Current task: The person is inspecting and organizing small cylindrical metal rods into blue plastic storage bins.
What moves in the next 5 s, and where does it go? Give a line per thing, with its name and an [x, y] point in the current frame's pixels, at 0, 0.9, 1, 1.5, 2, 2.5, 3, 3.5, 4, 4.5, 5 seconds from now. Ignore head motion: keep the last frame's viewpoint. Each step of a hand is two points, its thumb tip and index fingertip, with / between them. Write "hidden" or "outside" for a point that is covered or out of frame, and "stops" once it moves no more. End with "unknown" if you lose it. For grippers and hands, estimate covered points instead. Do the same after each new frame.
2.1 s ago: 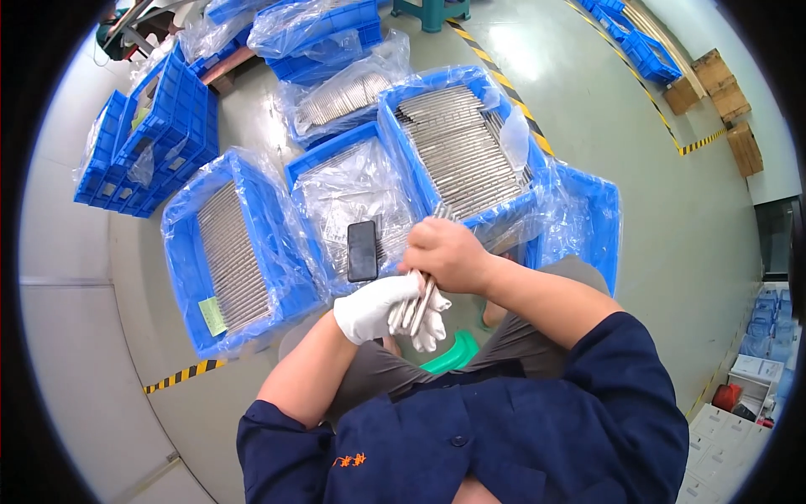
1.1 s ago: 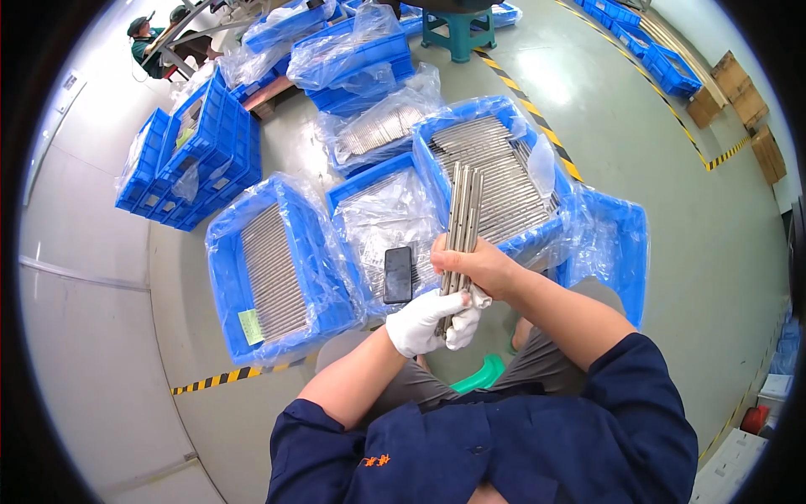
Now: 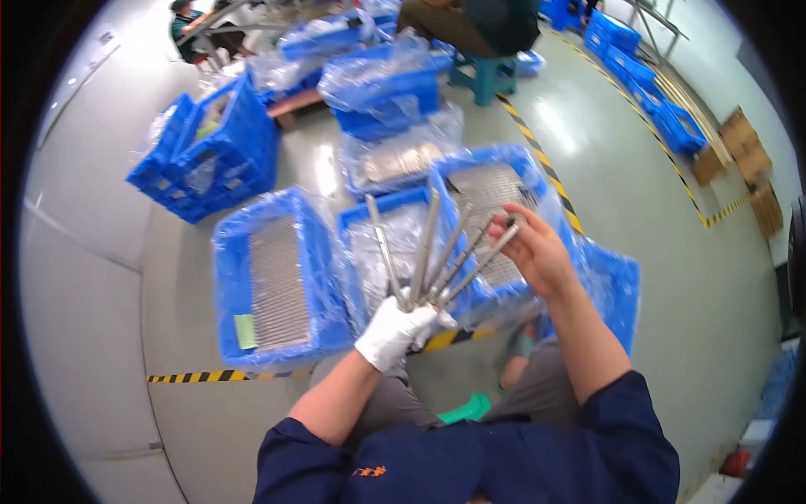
bundle of steel rods: [426, 267] [444, 273] [441, 272] [437, 280] [445, 287] [458, 295] [453, 293] [465, 316] [468, 318] [471, 324] [491, 360]
small metal ring gauge: [511, 220] [523, 228] [519, 229] [532, 251] [527, 263] [523, 259] [518, 257] [521, 253] [535, 248] [522, 269] [519, 259]
left hand: [440, 308]/[444, 304] [447, 313]/[452, 313] [444, 314]/[450, 315] [433, 321]/[437, 324] [438, 324]/[441, 332] [441, 332]/[443, 340] [439, 329]/[444, 331] [450, 332]/[454, 341] [455, 341]/[455, 353] [460, 347]/[455, 360] [475, 379]/[479, 375]
right hand: [520, 220]/[503, 204] [519, 235]/[515, 213] [516, 238]/[512, 214] [537, 264]/[525, 233] [529, 280]/[517, 250] [525, 273]/[514, 248] [517, 268]/[509, 247] [522, 262]/[509, 245] [536, 262]/[524, 238] [524, 288]/[513, 259] [524, 266]/[505, 251]

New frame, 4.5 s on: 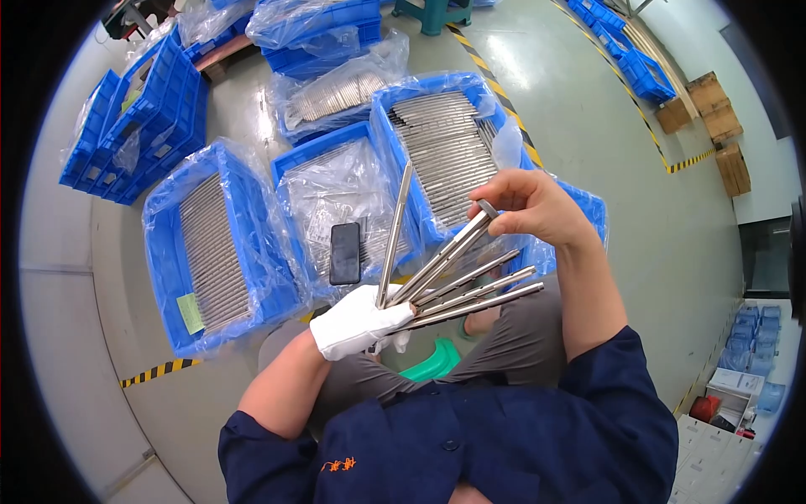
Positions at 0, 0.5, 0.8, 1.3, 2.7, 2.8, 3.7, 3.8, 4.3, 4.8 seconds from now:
bundle of steel rods: [428, 277] [456, 318] [463, 331] [357, 250] [221, 235] [220, 233] hidden hidden hidden hidden
small metal ring gauge: [487, 209] [483, 197] [495, 219] [523, 141] [503, 153] [502, 154] [496, 160] [488, 169] [432, 231] [491, 292]
left hand: [418, 307]/[414, 321] [440, 344]/[443, 335] [443, 355]/[439, 359] [386, 290]/[409, 284] [212, 256]/[217, 232] [220, 244]/[219, 228] [201, 231]/[194, 229] [184, 249]/[185, 255] [183, 241]/[172, 238] [430, 131]/[431, 110]
right hand: [490, 232]/[475, 198] [491, 207]/[464, 188] [502, 247]/[478, 208] [528, 142]/[513, 128] unknown

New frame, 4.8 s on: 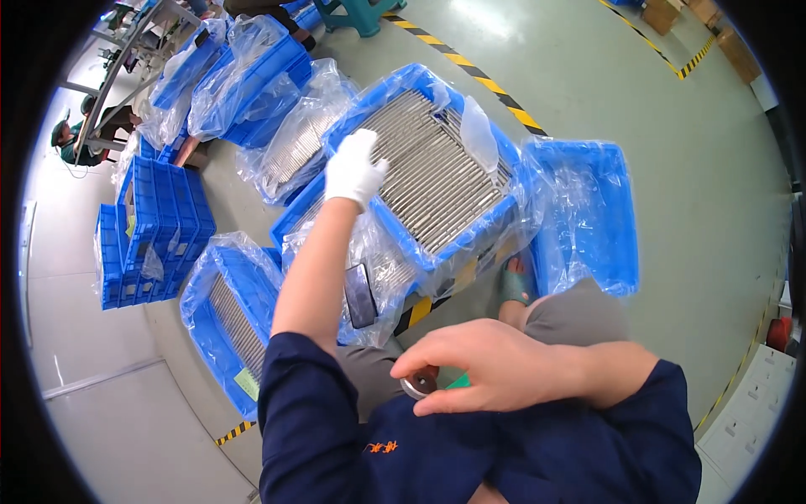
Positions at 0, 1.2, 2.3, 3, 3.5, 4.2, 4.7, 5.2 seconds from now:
small metal ring gauge: [419, 381] [493, 309] hidden hidden hidden hidden hidden hidden
bundle of steel rods: hidden [409, 155] [316, 294] [345, 344] [327, 292] [323, 288] [299, 295] [311, 294]
left hand: [382, 159]/[373, 136] [422, 152]/[417, 148] [294, 285]/[301, 279] [340, 382]/[391, 370] [340, 321]/[355, 321] [341, 321]/[354, 316] [327, 306]/[340, 306] [337, 296]/[349, 295]
right hand: [424, 408]/[406, 376] [491, 333]/[476, 295] [375, 221]/[370, 235] [323, 348]/[326, 339] [393, 261]/[370, 241] [360, 244]/[356, 248] [369, 316]/[342, 323] [365, 327]/[346, 326]

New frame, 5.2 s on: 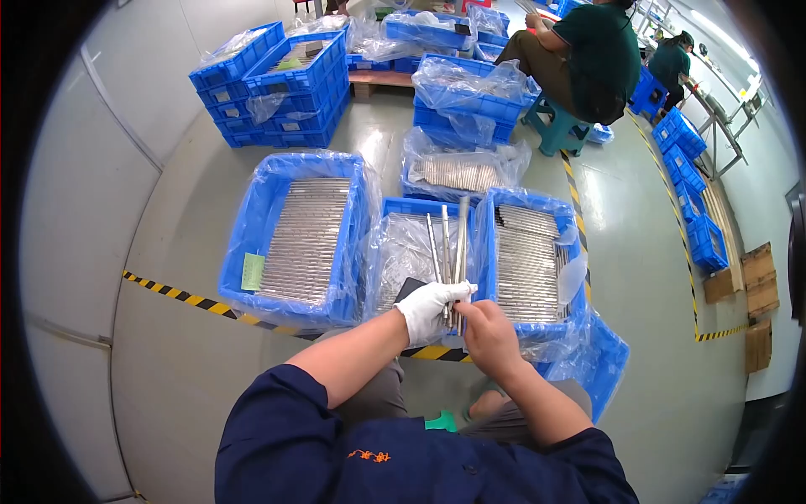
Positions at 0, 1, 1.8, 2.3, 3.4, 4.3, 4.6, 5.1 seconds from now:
small metal ring gauge: hidden hidden hidden hidden [547, 276] [552, 300] [563, 283] [547, 296]
bundle of steel rods: [453, 267] [509, 301] [491, 290] [467, 276] [468, 276] [464, 284] [467, 289] [471, 298]
left hand: [467, 286]/[473, 292] [476, 301]/[500, 313] [493, 325]/[491, 334] [470, 306]/[473, 312] [463, 304]/[461, 318] [459, 312]/[450, 329] [458, 317]/[449, 333] [459, 325]/[457, 322]
right hand: [470, 319]/[464, 307] [518, 275]/[512, 276] [508, 275]/[494, 281] [485, 327]/[466, 314] [545, 285]/[544, 259] [546, 319]/[549, 286] [560, 298]/[559, 273] [543, 308]/[542, 284]

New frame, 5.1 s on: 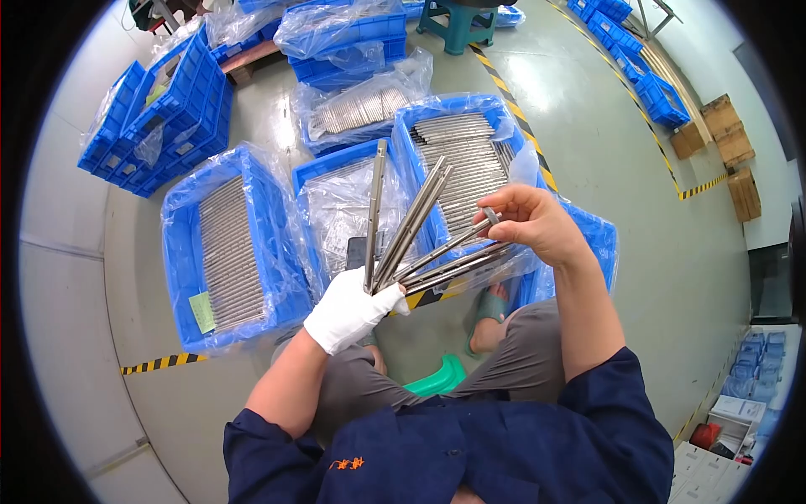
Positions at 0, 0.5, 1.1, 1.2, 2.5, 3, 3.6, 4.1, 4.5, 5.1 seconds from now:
small metal ring gauge: [491, 217] [502, 208] [506, 211] [510, 216] [489, 238] hidden hidden hidden hidden [497, 182]
bundle of steel rods: [403, 249] [428, 282] [429, 286] [432, 285] [462, 335] [399, 258] [476, 212] [441, 245] [391, 230] [399, 235]
left hand: [401, 287]/[400, 282] [413, 308]/[411, 319] [420, 312]/[417, 324] [421, 313]/[418, 325] [446, 363]/[452, 351] [426, 283]/[429, 286] [352, 227]/[380, 226] [441, 292]/[465, 307] [399, 255]/[412, 270] [406, 267]/[411, 283]
right hand: [491, 233]/[480, 205] [502, 221]/[486, 196] [510, 229]/[495, 198] [515, 235]/[498, 202] [495, 255]/[481, 225] [474, 216]/[459, 204] [440, 204]/[445, 211] [416, 246]/[414, 250] [450, 249]/[424, 234] [493, 186]/[482, 162]

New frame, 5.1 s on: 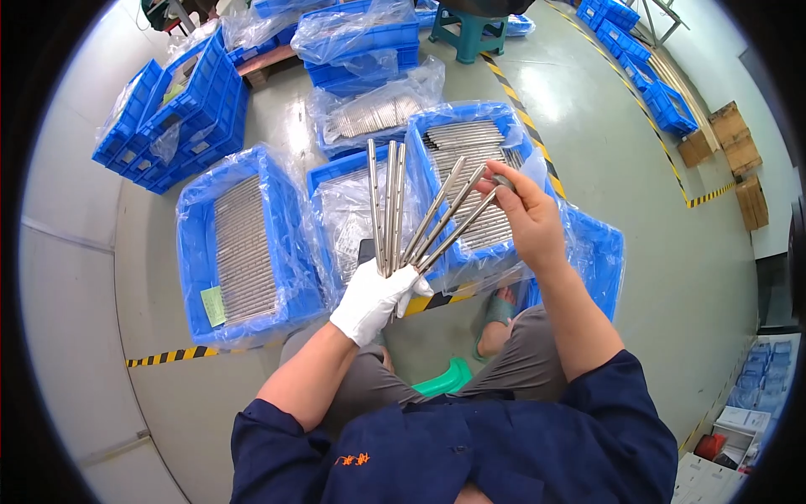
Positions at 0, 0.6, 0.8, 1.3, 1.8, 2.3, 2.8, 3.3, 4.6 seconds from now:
small metal ring gauge: [502, 183] [500, 216] [514, 214] [505, 224] [508, 210] [504, 215] [514, 204] [508, 221] [509, 217]
bundle of steel rods: [409, 233] [397, 234] [413, 242] [418, 246] [425, 251] [426, 253] [425, 254] [440, 289] [466, 313]
left hand: [416, 263]/[420, 280] [394, 274]/[394, 288] [404, 282]/[402, 294] [404, 285]/[404, 292] [409, 292]/[408, 296] [407, 292]/[404, 299] [409, 284]/[420, 278] [427, 311]/[434, 315] [447, 338]/[444, 339]
right hand: [499, 187]/[488, 165] [504, 222]/[490, 188] [519, 231]/[508, 194] [509, 244]/[496, 207] [510, 225]/[496, 198] [504, 232]/[493, 204] [512, 211]/[503, 194] [512, 238]/[495, 209] [515, 233]/[496, 208]

